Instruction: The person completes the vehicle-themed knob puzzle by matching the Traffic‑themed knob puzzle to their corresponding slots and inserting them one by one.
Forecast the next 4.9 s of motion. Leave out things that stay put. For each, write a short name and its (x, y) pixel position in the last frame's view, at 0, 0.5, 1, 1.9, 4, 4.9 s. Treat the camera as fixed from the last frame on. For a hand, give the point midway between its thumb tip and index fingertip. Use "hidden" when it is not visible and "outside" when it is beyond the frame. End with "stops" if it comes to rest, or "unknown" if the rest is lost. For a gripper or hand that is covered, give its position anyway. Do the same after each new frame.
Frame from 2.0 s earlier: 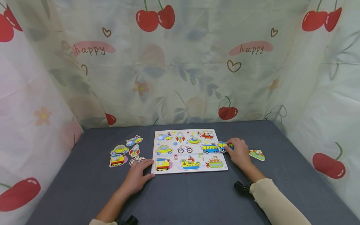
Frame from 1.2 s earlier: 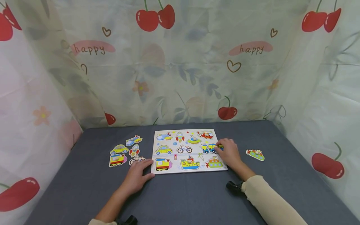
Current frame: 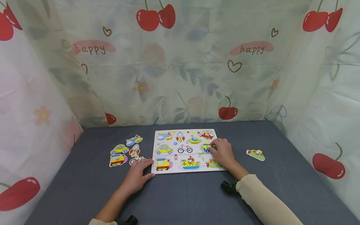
green submarine puzzle piece: (256, 154) (256, 154) (256, 154) (256, 154) (255, 154) (243, 156)
right hand: (208, 145) (208, 146) (210, 145) (229, 147) (252, 151) (242, 151)

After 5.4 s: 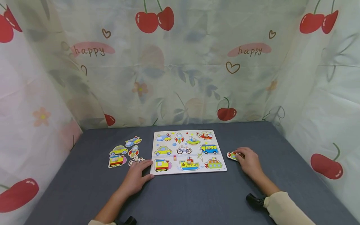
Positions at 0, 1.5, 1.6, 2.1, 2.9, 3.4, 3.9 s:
green submarine puzzle piece: (235, 156) (216, 163) (215, 163) stops
right hand: (234, 152) (216, 158) (215, 158) (213, 159) (212, 159) stops

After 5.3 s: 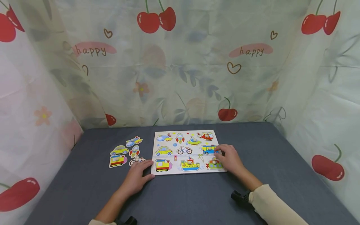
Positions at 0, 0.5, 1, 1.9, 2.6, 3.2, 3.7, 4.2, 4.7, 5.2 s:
rocket puzzle piece: (135, 151) (135, 151) (135, 151) (135, 151) (135, 151) (135, 151) (137, 150) (138, 148) (144, 143) (155, 138)

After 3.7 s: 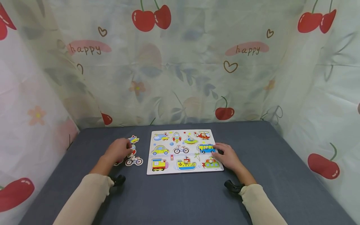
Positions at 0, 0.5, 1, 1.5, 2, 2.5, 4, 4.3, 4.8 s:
rocket puzzle piece: (133, 149) (134, 148) (140, 142) (151, 138) (163, 135) (171, 134) (176, 136) stops
left hand: (134, 149) (135, 148) (142, 141) (152, 137) (163, 135) (172, 134) (177, 136) stops

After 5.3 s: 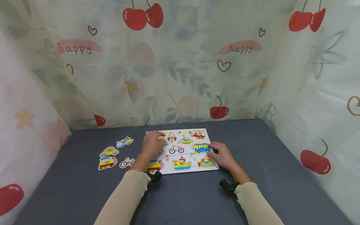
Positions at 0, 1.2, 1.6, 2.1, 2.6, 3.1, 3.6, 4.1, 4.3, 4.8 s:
blue airplane puzzle piece: (124, 142) (124, 142) (124, 142) (126, 141) (126, 141) (126, 141) (129, 140) (134, 140) (136, 139) (144, 138)
left hand: (166, 137) (141, 140) (134, 139) (130, 139) (126, 139) (125, 139) (129, 138) (134, 138) (136, 137) (144, 137)

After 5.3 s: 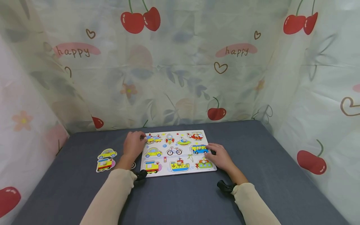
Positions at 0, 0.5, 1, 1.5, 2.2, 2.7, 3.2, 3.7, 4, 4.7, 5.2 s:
blue airplane puzzle piece: (148, 139) (154, 137) stops
left hand: (148, 137) (152, 135) (155, 135) (155, 137) (156, 137) (154, 137) (150, 140) (150, 145) (146, 149) (137, 157) (133, 160)

